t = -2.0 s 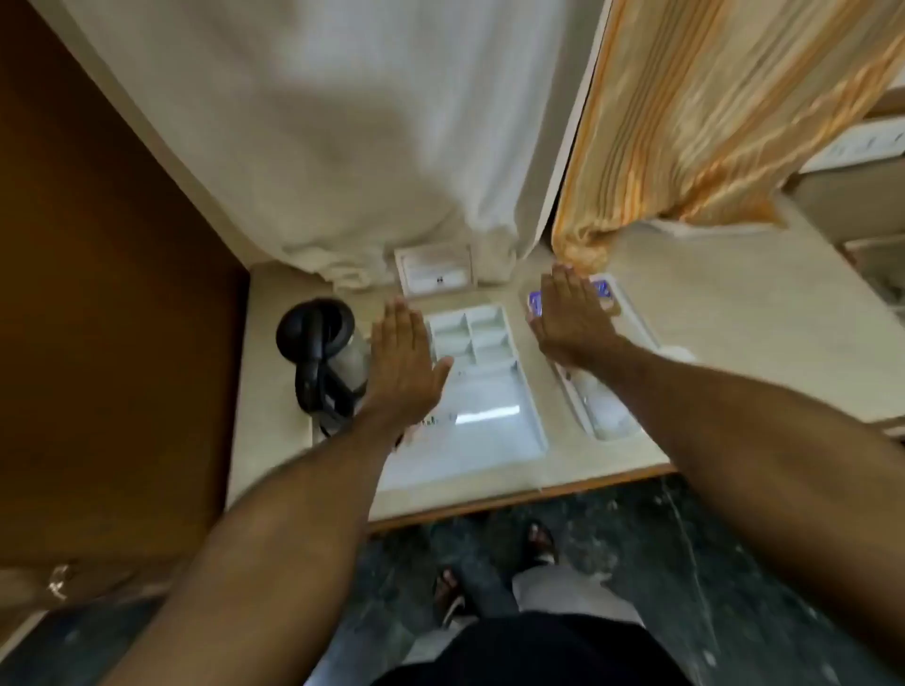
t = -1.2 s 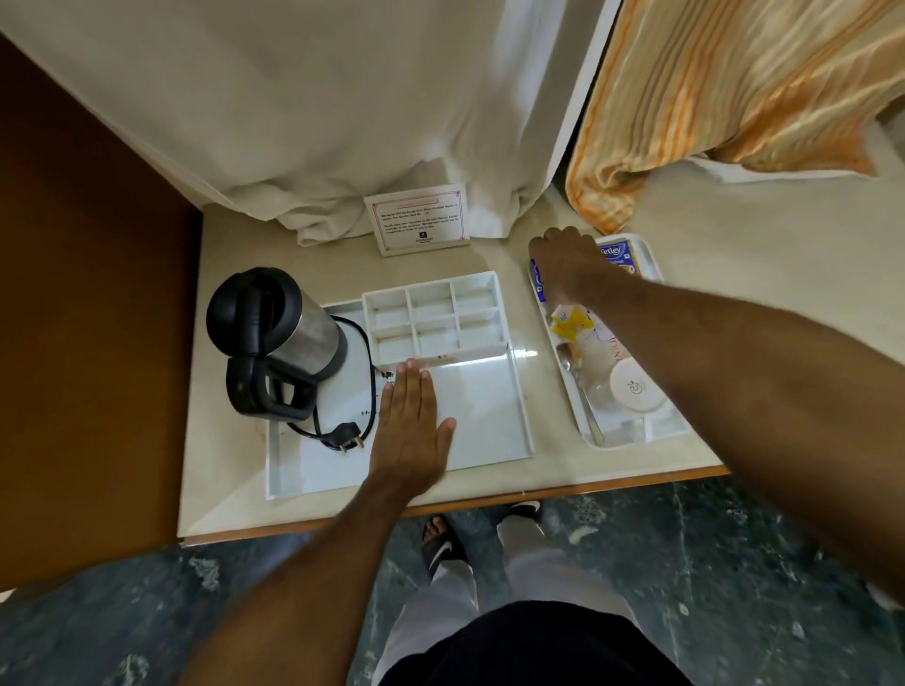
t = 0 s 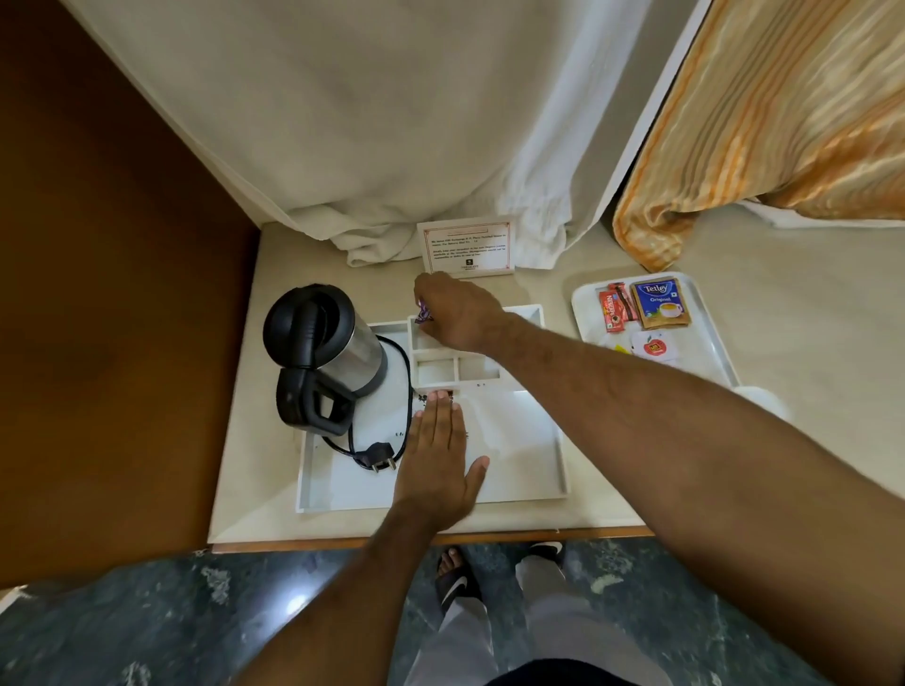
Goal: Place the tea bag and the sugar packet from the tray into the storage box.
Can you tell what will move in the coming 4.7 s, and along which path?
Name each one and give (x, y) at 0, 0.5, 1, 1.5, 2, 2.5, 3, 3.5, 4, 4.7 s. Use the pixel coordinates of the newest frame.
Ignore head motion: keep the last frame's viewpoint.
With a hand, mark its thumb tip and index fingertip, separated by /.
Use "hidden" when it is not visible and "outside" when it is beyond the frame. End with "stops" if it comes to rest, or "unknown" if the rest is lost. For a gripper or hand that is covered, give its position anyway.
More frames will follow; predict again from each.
red coffee sachets: (615, 307) (615, 307) (593, 298) (590, 297) (594, 297) (611, 296) (461, 310) (468, 325) stops
Tetley tea bags: (659, 303) (659, 303) (659, 303) (659, 303) (659, 303) (659, 303) (659, 303) (659, 303) (642, 309) (545, 287)
right hand: (425, 324)/(425, 303) (541, 280)/(534, 257) (599, 303)/(602, 293) (600, 300)/(616, 282) (607, 297)/(622, 283) (605, 285)/(612, 280) (457, 304)/(465, 296) (510, 296)/(521, 284) (646, 308)/(672, 292) (543, 308)/(549, 270)

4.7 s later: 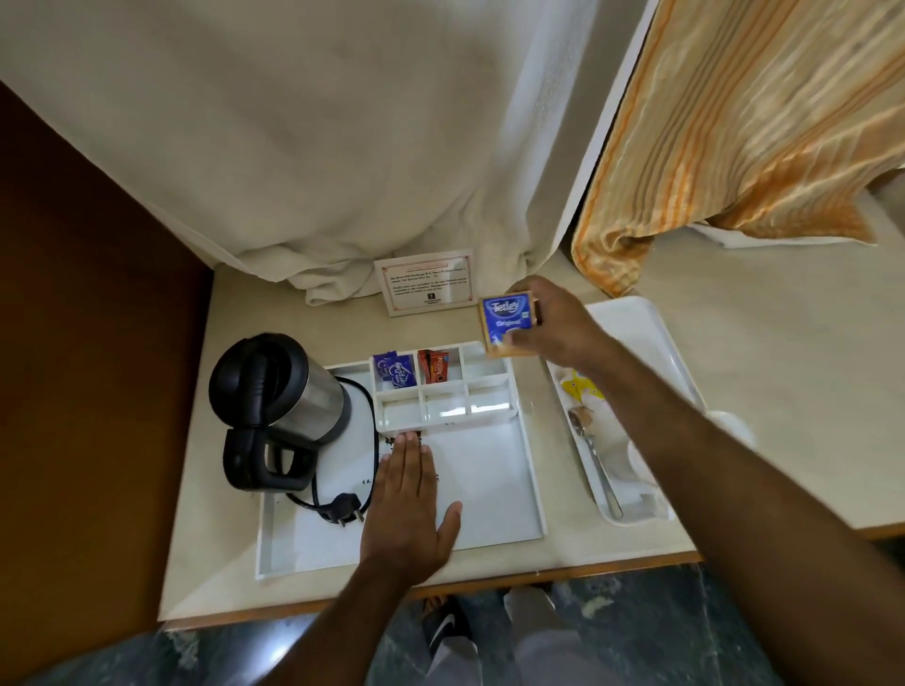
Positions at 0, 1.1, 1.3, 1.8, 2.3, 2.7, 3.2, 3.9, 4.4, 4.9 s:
Tetley tea bags: (508, 321) (476, 349) (480, 344) (483, 355) stops
yellow sachets: (578, 386) (578, 386) (578, 386) (578, 386) (572, 386) (458, 381) (390, 401) stops
white sugar packets with red logo: (625, 385) (625, 385) (625, 385) (625, 385) (625, 385) (625, 385) (625, 385) (625, 385) (626, 392) (449, 399)
right hand: (507, 342)/(511, 303) (473, 360)/(493, 351) (472, 357)/(489, 329) (541, 320)/(539, 294) (589, 397)/(568, 378) (461, 389)/(458, 375) (399, 400)/(397, 386) (585, 348)/(566, 325) (643, 393)/(640, 393) (446, 400)/(448, 387)

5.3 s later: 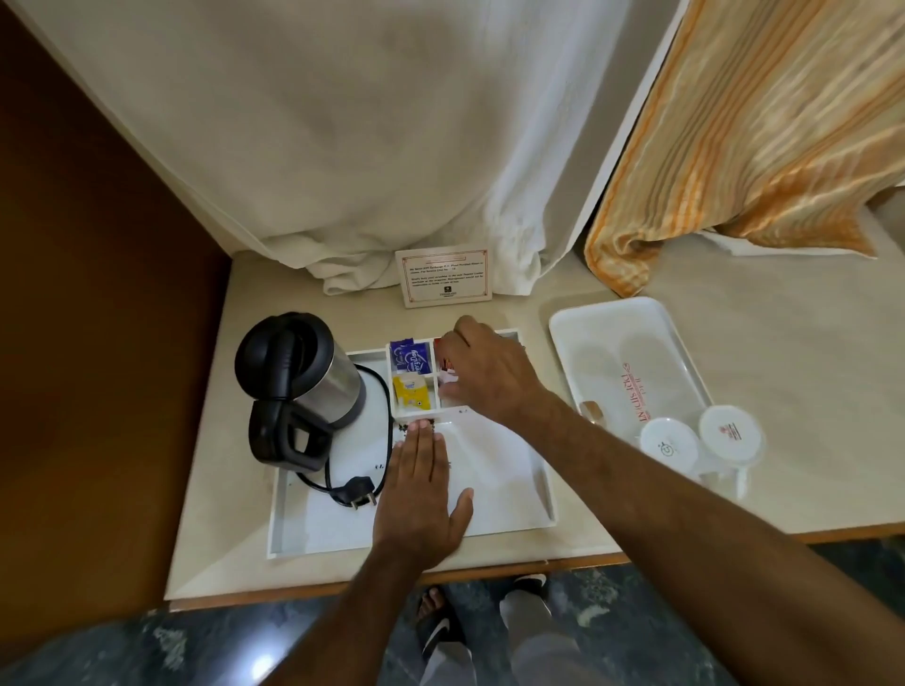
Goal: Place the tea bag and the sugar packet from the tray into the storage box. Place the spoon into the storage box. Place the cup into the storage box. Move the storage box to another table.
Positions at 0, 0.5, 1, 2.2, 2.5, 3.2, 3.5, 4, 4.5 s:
metal spoon: (594, 416) (616, 461) (521, 455) (533, 458) (533, 458) (533, 458) (533, 458) (533, 458) (533, 482)
white cup: (667, 446) (667, 446) (667, 446) (667, 446) (667, 446) (445, 452) stops
white cup: (728, 436) (728, 436) (728, 436) (728, 436) (728, 436) (505, 446) (489, 448) (498, 449) (502, 451)
left hand: (467, 488)/(437, 434) (468, 490)/(436, 434) (467, 488)/(435, 433) (488, 484)/(450, 432) (716, 490)/(651, 407) (470, 488)/(445, 414) (472, 472)/(428, 411) (242, 501)/(263, 496) (297, 450)/(285, 442)
right hand: (443, 380)/(451, 353) (594, 430)/(604, 409) (501, 427)/(512, 409) (576, 413)/(585, 405) (718, 487)/(743, 404) (504, 477)/(509, 405) (482, 480)/(491, 409) (550, 405)/(546, 410) (511, 418)/(530, 414)

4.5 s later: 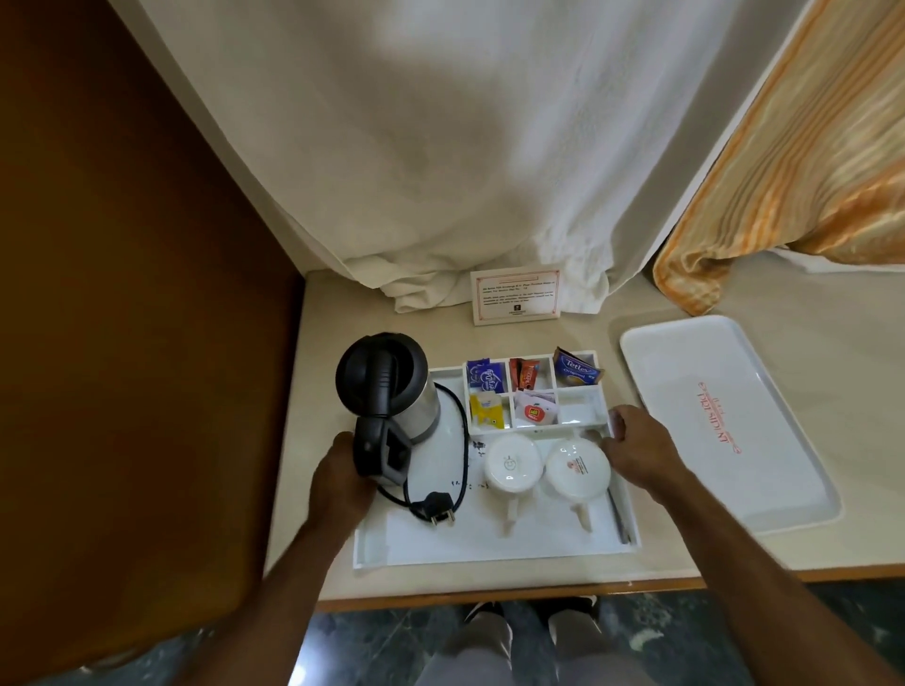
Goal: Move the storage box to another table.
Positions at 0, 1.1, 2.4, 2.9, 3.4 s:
small blue sachets: (486, 375) outside outside outside outside
red coffee sachets: (523, 373) outside outside outside outside
Tetley tea bags: (575, 368) outside outside outside outside
yellow sachets: (486, 410) outside outside outside outside
white sugar packets with red logo: (534, 409) outside outside outside outside
metal spoon: (612, 502) outside outside outside outside
white cup: (512, 465) outside outside outside outside
white cup: (575, 470) outside outside outside outside
white storage tray with compartments: (491, 461) outside outside outside outside
steel and black electric kettle: (387, 397) outside outside outside outside
left hand: (374, 464)/(363, 456) outside outside outside outside
right hand: (587, 437)/(607, 434) outside outside outside outside

